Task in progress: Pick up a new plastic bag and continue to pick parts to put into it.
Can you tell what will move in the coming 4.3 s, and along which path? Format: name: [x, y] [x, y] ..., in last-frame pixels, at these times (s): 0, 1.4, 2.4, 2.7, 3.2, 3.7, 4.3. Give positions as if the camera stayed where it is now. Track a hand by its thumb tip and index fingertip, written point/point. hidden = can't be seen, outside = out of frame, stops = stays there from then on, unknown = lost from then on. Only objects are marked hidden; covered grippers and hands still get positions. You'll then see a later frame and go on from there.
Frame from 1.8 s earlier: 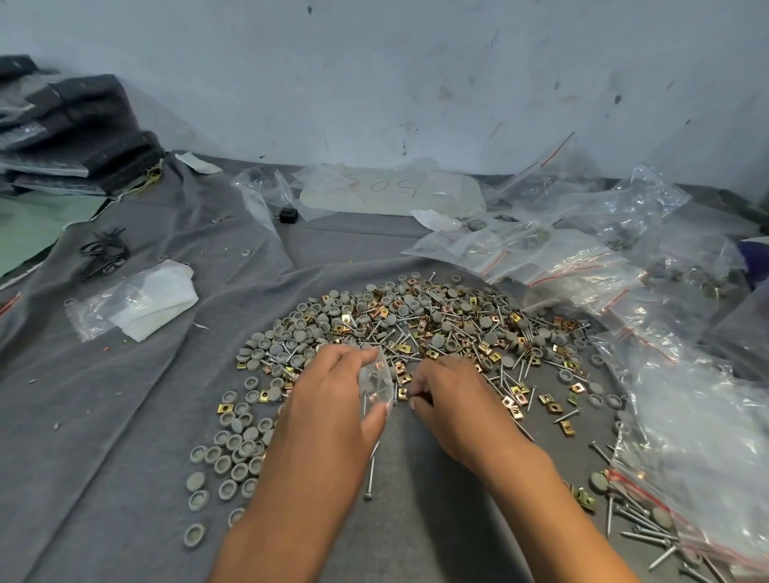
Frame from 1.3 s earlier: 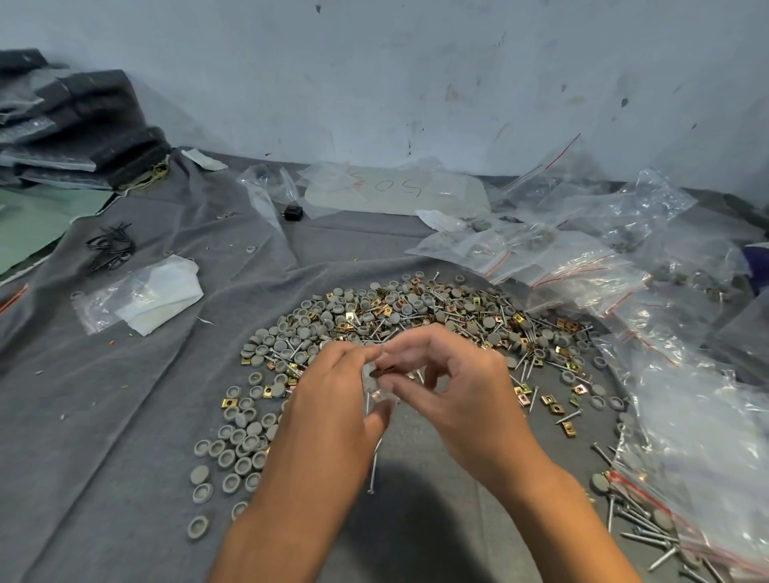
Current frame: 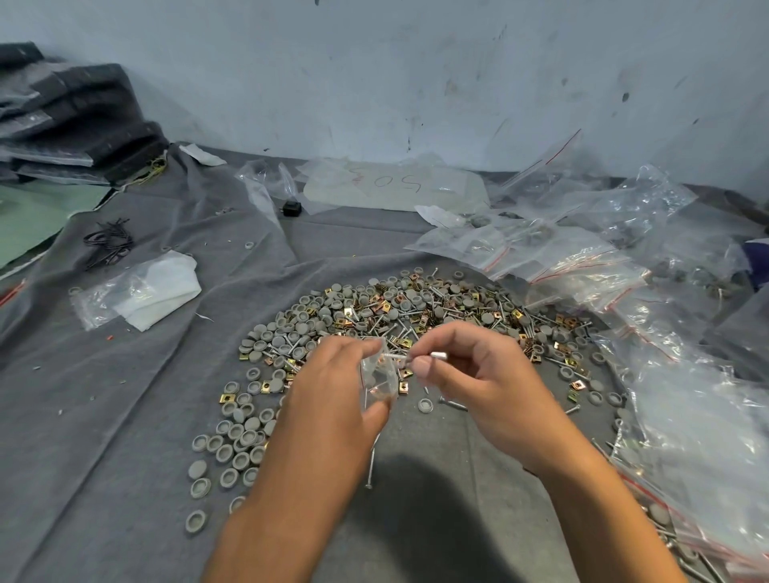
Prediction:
right hand: [410, 365]/[409, 361] [404, 395]/[389, 364] [470, 388]/[481, 387] [467, 403]/[489, 402] [386, 382]/[383, 355] [421, 369]/[431, 370] [399, 372]/[397, 371]

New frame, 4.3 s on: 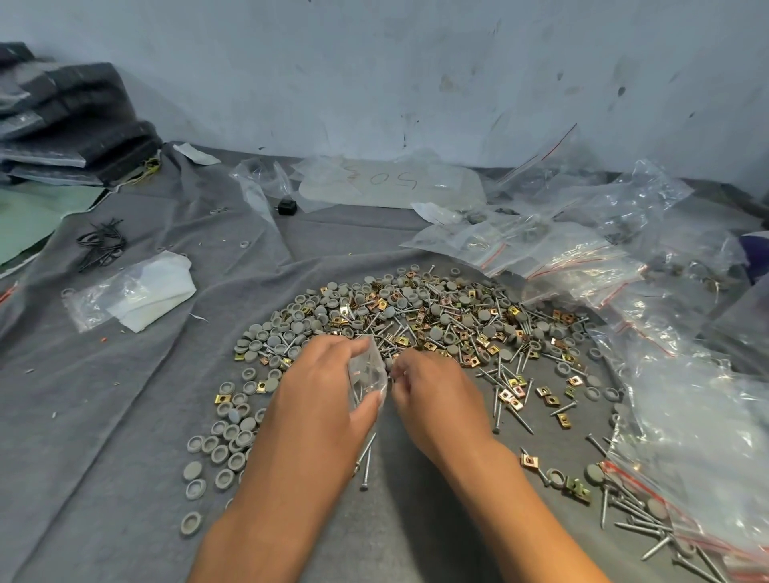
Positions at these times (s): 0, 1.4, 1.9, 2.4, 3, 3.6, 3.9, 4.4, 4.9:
small clear zip bag: [368, 370] [377, 369] [392, 378] [392, 376] [397, 390] [404, 383] [402, 386] [432, 378] [466, 379]
left hand: [381, 392]/[375, 333] [392, 395]/[384, 335] [374, 374]/[395, 346] [388, 363]/[384, 344] [392, 358]/[392, 349] [372, 368]/[362, 335] [364, 376]/[356, 342] [383, 387]/[370, 347] [456, 335]/[435, 301]
right hand: [395, 370]/[393, 369] [399, 345]/[405, 318] [412, 342]/[403, 334] [424, 334]/[417, 332] [420, 344]/[416, 342] [443, 332]/[435, 338] [433, 344]/[432, 347] [444, 335]/[438, 336] [474, 324]/[476, 326]

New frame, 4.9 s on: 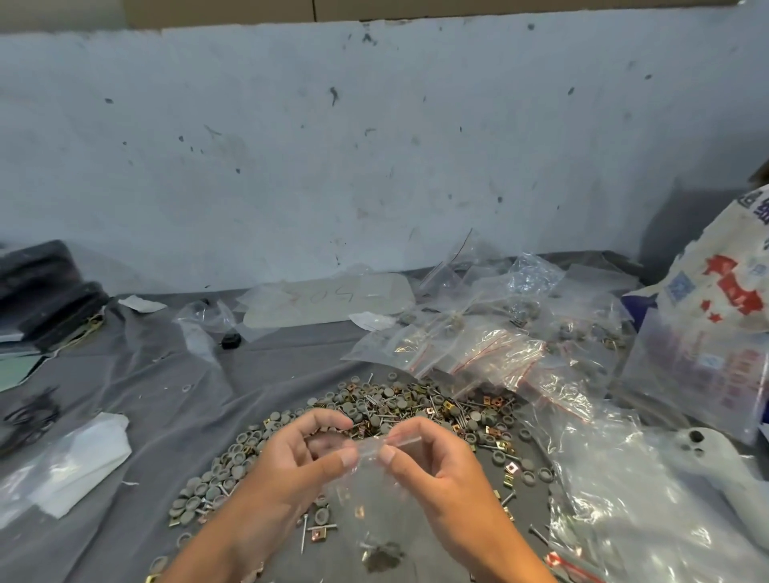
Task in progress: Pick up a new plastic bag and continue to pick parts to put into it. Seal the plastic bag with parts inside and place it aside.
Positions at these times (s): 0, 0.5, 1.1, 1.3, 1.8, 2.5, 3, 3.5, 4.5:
small clear zip bag: [377, 505] [365, 501] [375, 508] [364, 521] [362, 520] [359, 520] [370, 517] [421, 309] [443, 328]
left hand: [360, 463]/[349, 426] [345, 466]/[318, 443] [360, 476]/[325, 450] [350, 478]/[316, 458] [349, 479]/[323, 465] [369, 490]/[334, 458] [360, 504]/[330, 475] [328, 468]/[297, 434] [336, 475]/[324, 441]
right hand: [374, 450]/[378, 449] [371, 444]/[375, 437] [369, 466]/[390, 420] [364, 475]/[378, 423] [368, 481]/[385, 434] [363, 490]/[376, 456] [383, 479]/[402, 450] [453, 291]/[454, 290] [630, 465]/[620, 456]

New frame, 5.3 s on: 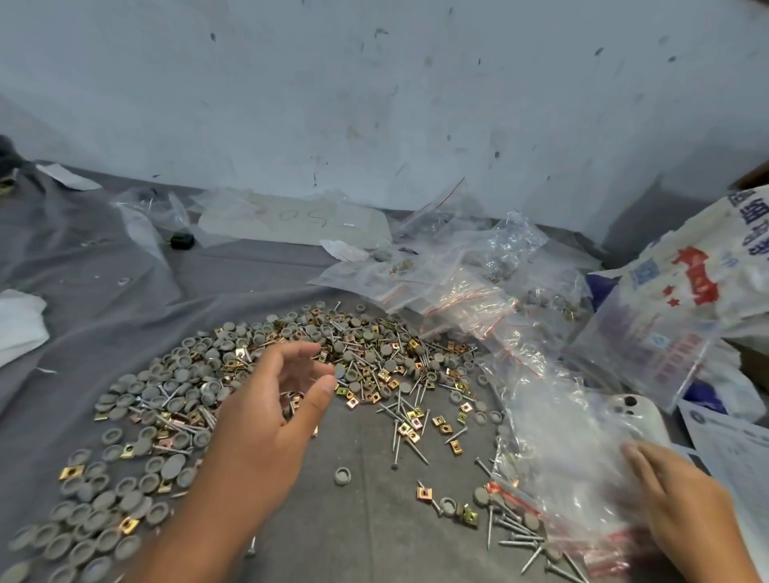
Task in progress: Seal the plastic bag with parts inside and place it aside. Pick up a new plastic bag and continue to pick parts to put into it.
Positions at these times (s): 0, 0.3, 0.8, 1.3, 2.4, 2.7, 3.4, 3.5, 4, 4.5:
small clear zip bag: [589, 475] [437, 415] [332, 400] [330, 404] [345, 402] [294, 368] [272, 372] [256, 372] [279, 368] [305, 405]
brass clip nut: hidden hidden hidden hidden hidden hidden hidden hidden [374, 413] [338, 384]
left hand: [329, 380]/[323, 350] [360, 389]/[348, 362] [291, 379]/[292, 380] [346, 413]/[302, 354] [323, 424]/[317, 424] [255, 382]/[251, 385] [230, 375]/[251, 375] [239, 364]/[246, 371] [267, 390]/[266, 353] [304, 424]/[311, 375]
right hand: [629, 455]/[620, 456] [458, 363]/[414, 377] [380, 389]/[360, 390] [356, 401]/[346, 397] [329, 411]/[326, 416] [339, 425]/[338, 438] [345, 381]/[344, 385] [345, 389]/[345, 391] [367, 415]/[362, 411] [346, 383]/[338, 368]

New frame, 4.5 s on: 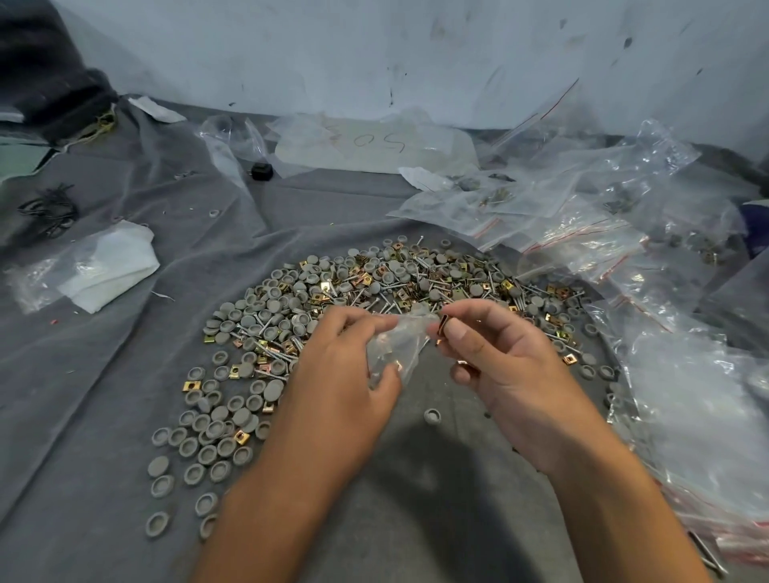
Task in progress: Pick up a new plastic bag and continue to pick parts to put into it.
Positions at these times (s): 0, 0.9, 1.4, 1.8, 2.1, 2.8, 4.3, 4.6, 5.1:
small clear zip bag: [398, 345] [392, 345] [389, 349] [394, 348] [396, 351] [391, 352] [375, 340] [374, 340] [384, 344]
brass clip nut: hidden hidden hidden hidden hidden [403, 345] [391, 331] hidden hidden
left hand: [397, 365]/[404, 314] [400, 364]/[397, 308] [402, 369]/[395, 311] [402, 366]/[398, 308] [405, 368]/[401, 309] [410, 370]/[403, 311] [392, 364]/[378, 301] [385, 359]/[373, 302] [392, 363]/[381, 303]
right hand: [452, 326]/[441, 309] [465, 357]/[458, 349] [441, 325]/[435, 310] [465, 348]/[463, 338] [434, 335]/[434, 317] [395, 352]/[406, 327] [386, 338]/[394, 317] [411, 314]/[412, 306] [484, 376]/[481, 363]

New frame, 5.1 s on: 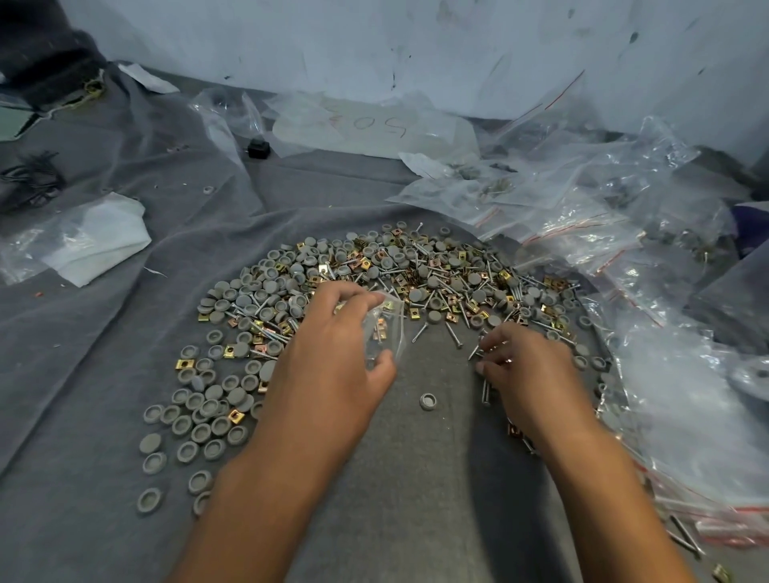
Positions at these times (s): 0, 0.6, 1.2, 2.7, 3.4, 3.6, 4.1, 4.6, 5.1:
silver screw: hidden hidden hidden [480, 320] [397, 314] hidden hidden hidden hidden
right hand: [480, 364]/[478, 350] [466, 367]/[468, 342] [473, 311]/[475, 297] [472, 322]/[468, 327] [388, 324]/[401, 297] [402, 313]/[419, 298] [480, 368]/[489, 361] [494, 331]/[496, 336] [476, 344]/[483, 326]

